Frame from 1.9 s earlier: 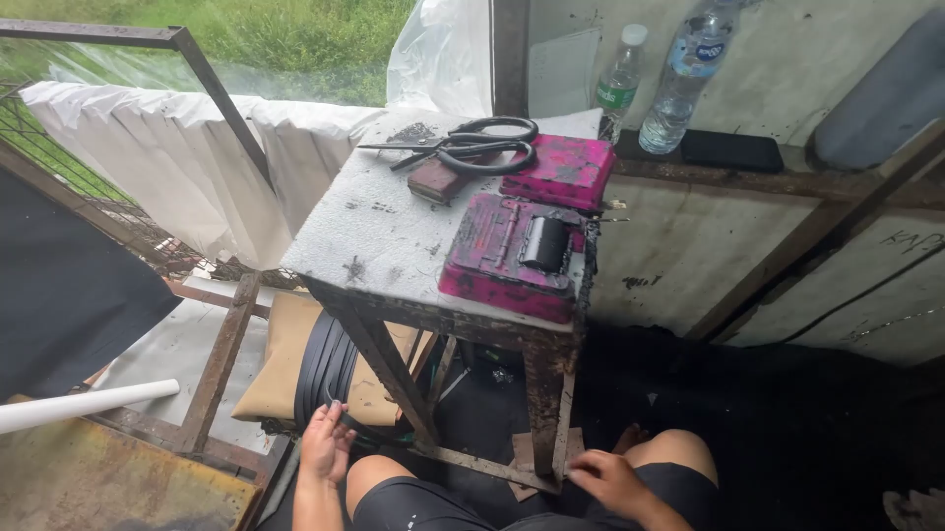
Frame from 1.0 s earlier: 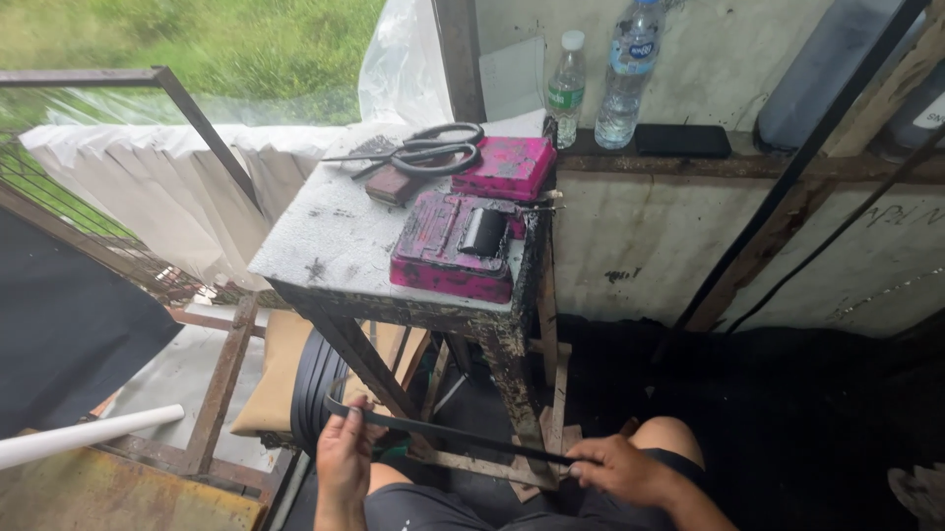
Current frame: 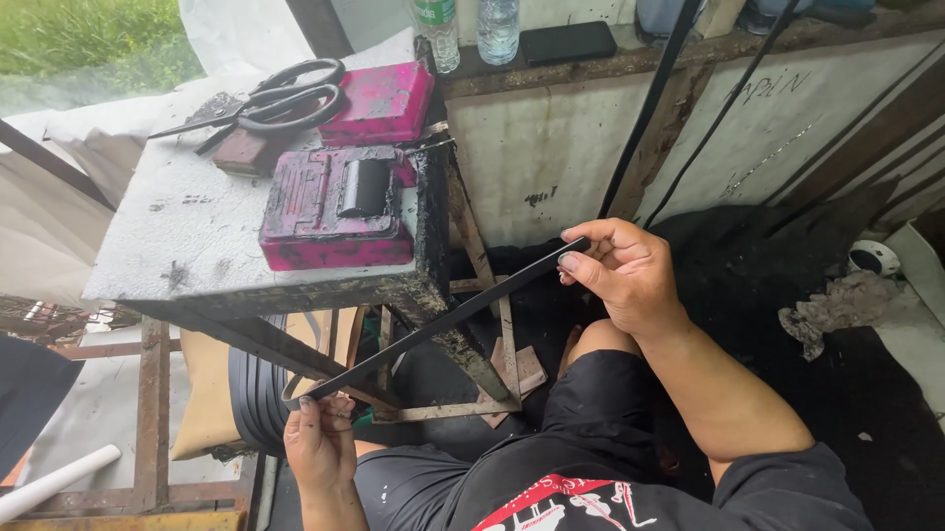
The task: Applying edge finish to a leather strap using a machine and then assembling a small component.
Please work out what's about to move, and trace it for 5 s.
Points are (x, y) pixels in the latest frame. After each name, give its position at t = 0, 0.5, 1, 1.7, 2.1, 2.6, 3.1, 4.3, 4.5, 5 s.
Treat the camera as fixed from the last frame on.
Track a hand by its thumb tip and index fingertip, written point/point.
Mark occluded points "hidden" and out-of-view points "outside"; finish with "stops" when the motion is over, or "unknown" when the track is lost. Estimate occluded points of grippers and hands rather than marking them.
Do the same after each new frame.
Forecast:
long black leather strap: (391, 351) (376, 367) (360, 384) (373, 428) (264, 338) (49, 405) (103, 370) (203, 407) (206, 407) (75, 240)
left hand: (305, 400)/(322, 385) (289, 419)/(309, 401) (275, 436)/(300, 424) (412, 418)/(404, 369) (246, 384)/(244, 358) outside (77, 210)/(86, 191) (243, 191)/(244, 180) (257, 190)/(257, 177) (296, 186)/(300, 170)
right hand: (565, 259)/(566, 240) (554, 276)/(553, 252) (530, 302)/(531, 288) (403, 389)/(394, 390) (431, 196)/(428, 186) (358, 164)/(341, 166) (345, 165)/(327, 176) (346, 176)/(336, 186) (367, 173)/(355, 184) (410, 167)/(394, 176)

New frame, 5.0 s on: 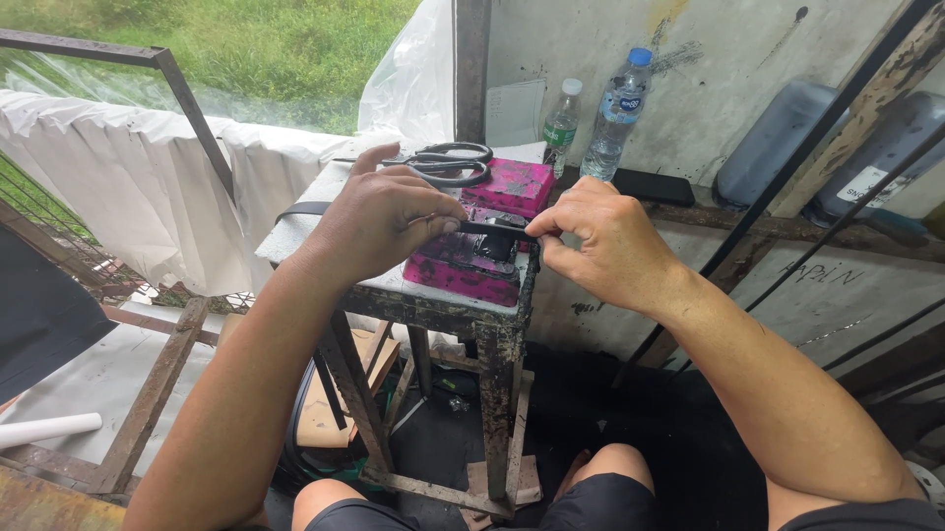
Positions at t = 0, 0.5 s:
right hand: (544, 235)/(530, 237) (570, 237)/(558, 244)

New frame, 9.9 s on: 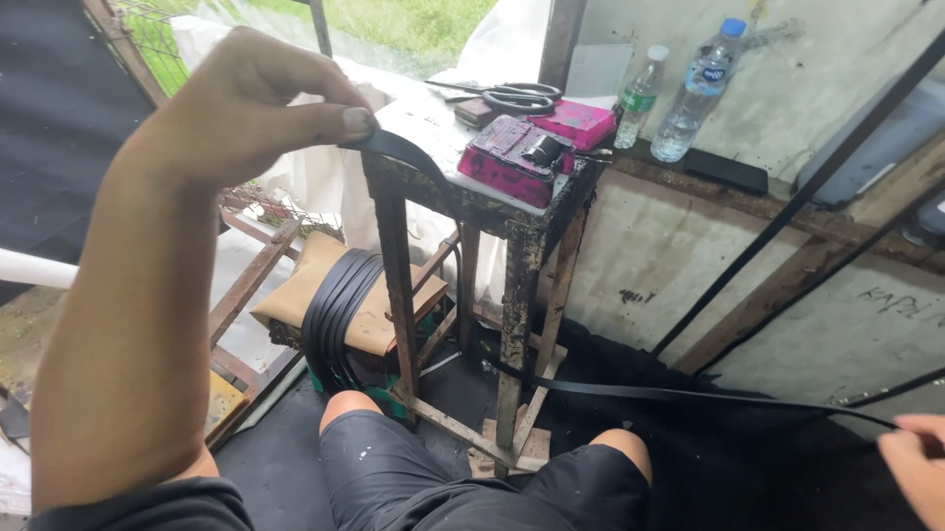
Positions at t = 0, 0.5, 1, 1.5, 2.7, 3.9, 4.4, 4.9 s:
long black leather strap: (495, 364) (467, 366) (581, 296) (627, 295) (703, 283) (694, 251) (691, 251) (688, 257)
left hand: (369, 125)/(374, 124) (441, 94)/(440, 97) (636, 45)/(615, 66) (743, 49)/(708, 33) (784, 121)/(773, 155) (738, 156)/(728, 149) (762, 152)/(760, 109) (747, 106)/(741, 90)
right hand: (894, 440)/(896, 419) (736, 399)/(726, 396) (715, 417)/(706, 411) (659, 436)/(648, 430) (772, 201)/(784, 179) (804, 151)/(830, 141) (787, 159)/(811, 147) (779, 166)/(805, 152)

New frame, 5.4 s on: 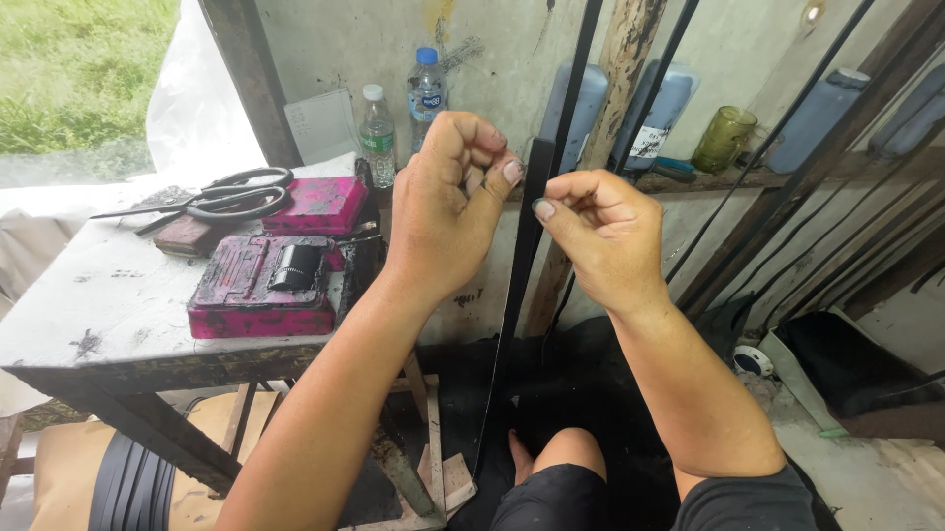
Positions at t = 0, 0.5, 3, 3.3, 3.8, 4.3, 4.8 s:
long black leather strap: (509, 317) (521, 301) (493, 256) (503, 254) (506, 262) (512, 277) (493, 344)
left hand: (508, 159)/(497, 146) (464, 190)/(454, 152) (482, 333)/(458, 319) (484, 324)/(466, 322) (484, 313)/(475, 329) (469, 330)/(468, 301) (419, 229)/(429, 205)
right hand: (537, 203)/(546, 185) (569, 176)/(577, 160) (540, 151)/(545, 152) (543, 214)/(547, 216) unknown

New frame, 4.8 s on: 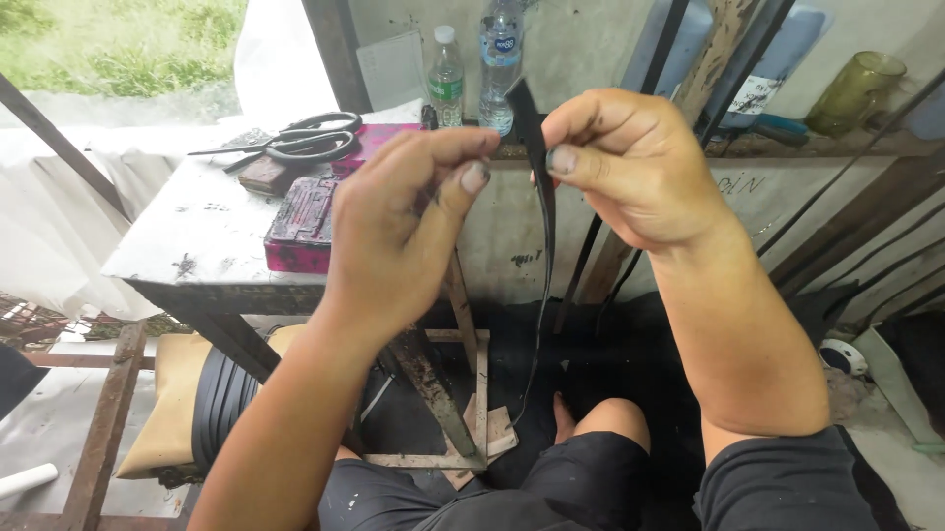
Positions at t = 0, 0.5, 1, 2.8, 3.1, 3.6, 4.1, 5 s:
long black leather strap: (545, 295) (520, 319) (503, 331) hidden (193, 189) (229, 231) (237, 255) (169, 209)
left hand: (477, 166)/(490, 141) (495, 177)/(507, 170) (478, 191)/(473, 198) unknown
right hand: (550, 159)/(540, 141) (523, 203)/(521, 174) (509, 219)/(504, 200) (467, 154)/(464, 141) (483, 132)/(479, 124) (532, 184)/(532, 181) (383, 95)/(373, 84) (185, 114)/(161, 123)

